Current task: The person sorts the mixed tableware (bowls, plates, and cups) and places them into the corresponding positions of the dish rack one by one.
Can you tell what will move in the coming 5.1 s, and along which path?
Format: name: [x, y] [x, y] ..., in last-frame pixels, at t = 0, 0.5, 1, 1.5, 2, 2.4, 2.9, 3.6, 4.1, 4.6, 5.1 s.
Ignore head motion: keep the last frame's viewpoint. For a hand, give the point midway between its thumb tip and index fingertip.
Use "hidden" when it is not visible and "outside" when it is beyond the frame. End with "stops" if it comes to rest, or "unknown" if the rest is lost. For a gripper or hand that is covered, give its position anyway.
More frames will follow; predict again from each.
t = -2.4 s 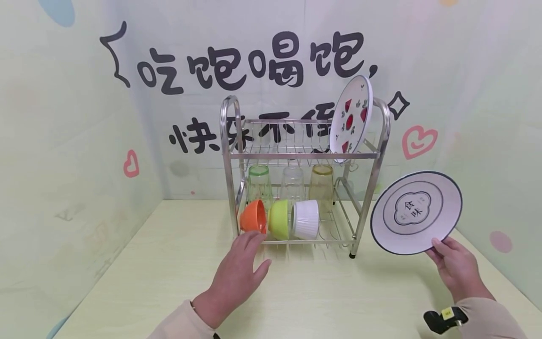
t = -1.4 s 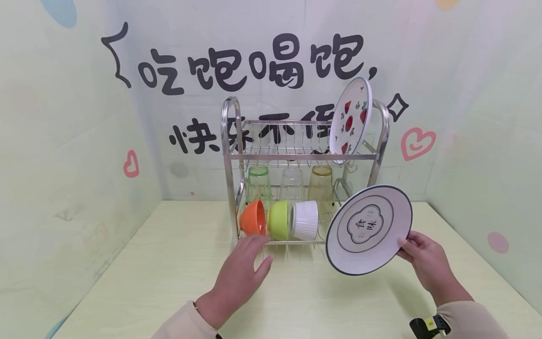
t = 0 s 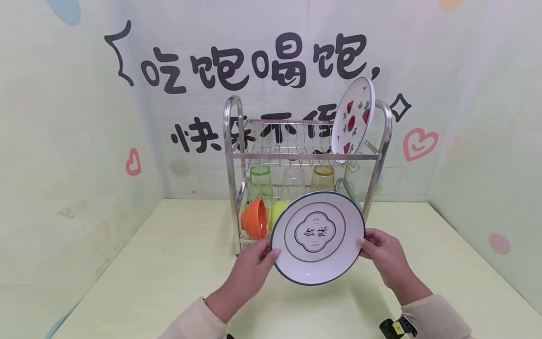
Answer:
white plate with dark rim and Chinese characters: [317, 237] [308, 232] [302, 231] [305, 229] [307, 231] [309, 233] [309, 228] [316, 214] [323, 186] [329, 156] [335, 122]
left hand: [274, 246] [263, 242] [256, 240] [256, 235] [258, 236] [257, 236] [257, 227] [245, 213] [229, 202] [223, 192] [226, 189]
right hand: [349, 237] [343, 235] [336, 233] [327, 225] [326, 226] [325, 229] [326, 224] [334, 211] [340, 185] [348, 157] [351, 129]

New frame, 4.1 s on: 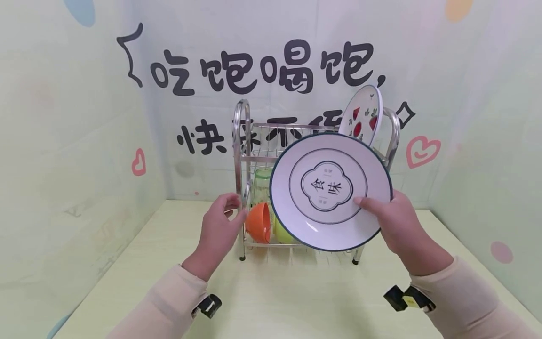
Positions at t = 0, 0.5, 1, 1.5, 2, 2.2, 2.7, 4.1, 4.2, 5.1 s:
white plate with dark rim and Chinese characters: [330, 190] [338, 160] [344, 127] [347, 105] [344, 95] [340, 95] [337, 101] [335, 121] [335, 122] [335, 126]
left hand: [236, 204] [230, 194] [233, 190] [238, 192] [240, 194] stops
right hand: [348, 190] [356, 162] [360, 135] [363, 114] [357, 101] [352, 103] [345, 110] [339, 129] stops

